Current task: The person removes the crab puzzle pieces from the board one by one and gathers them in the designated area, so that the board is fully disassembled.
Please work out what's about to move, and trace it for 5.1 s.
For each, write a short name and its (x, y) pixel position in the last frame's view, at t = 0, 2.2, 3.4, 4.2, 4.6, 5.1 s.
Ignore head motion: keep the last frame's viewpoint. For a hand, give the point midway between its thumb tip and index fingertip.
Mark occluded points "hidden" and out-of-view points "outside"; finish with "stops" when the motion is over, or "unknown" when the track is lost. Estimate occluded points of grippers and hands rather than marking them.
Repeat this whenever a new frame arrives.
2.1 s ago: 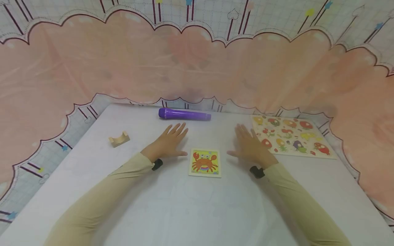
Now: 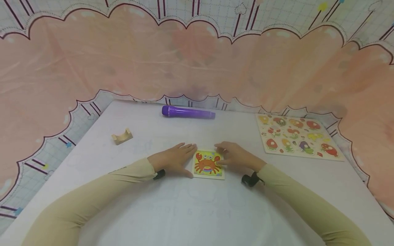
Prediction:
right hand: (211, 155) (205, 156) (196, 155) stops

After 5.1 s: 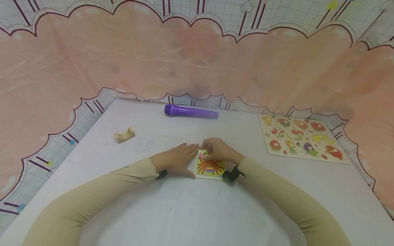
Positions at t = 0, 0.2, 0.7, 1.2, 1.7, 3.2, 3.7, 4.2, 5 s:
puzzle piece with red crab claw: (202, 156) (203, 156) (203, 155) (204, 152) (209, 131) stops
right hand: (198, 155) (198, 154) (199, 154) (201, 152) (207, 132) (207, 131) unknown

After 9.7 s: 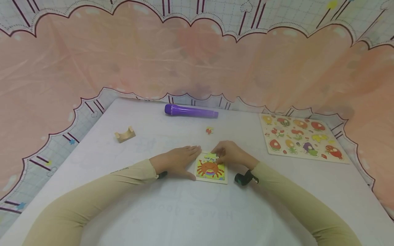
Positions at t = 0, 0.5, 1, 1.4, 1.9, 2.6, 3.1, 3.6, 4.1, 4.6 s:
puzzle piece with crab eyes: (210, 157) (212, 156) (223, 133) (222, 130) (221, 131) hidden hidden (219, 129) stops
right hand: (209, 158) (210, 155) (220, 135) (221, 131) (219, 132) (207, 130) (208, 130) (215, 131) (214, 127) (216, 148)

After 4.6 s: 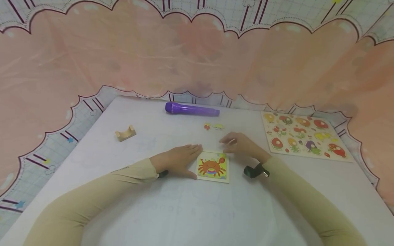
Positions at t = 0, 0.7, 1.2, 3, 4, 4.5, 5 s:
puzzle piece with red crab claw: (222, 160) (222, 160) (222, 159) (223, 157) (233, 131) (231, 127) (230, 128)
right hand: (217, 147) (216, 163) (216, 163) (219, 158) (229, 131) (228, 128) (226, 129)

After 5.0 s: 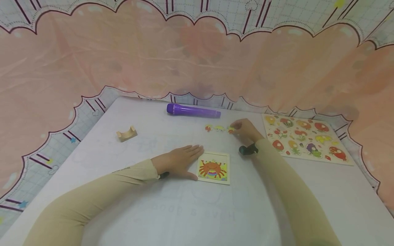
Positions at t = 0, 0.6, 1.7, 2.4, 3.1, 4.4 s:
puzzle piece with crab legs: (204, 167) (204, 167) (204, 167) (204, 166) (205, 165) (209, 150)
right hand: (228, 130) (228, 130) (209, 159) (201, 166) (201, 165) (206, 151)

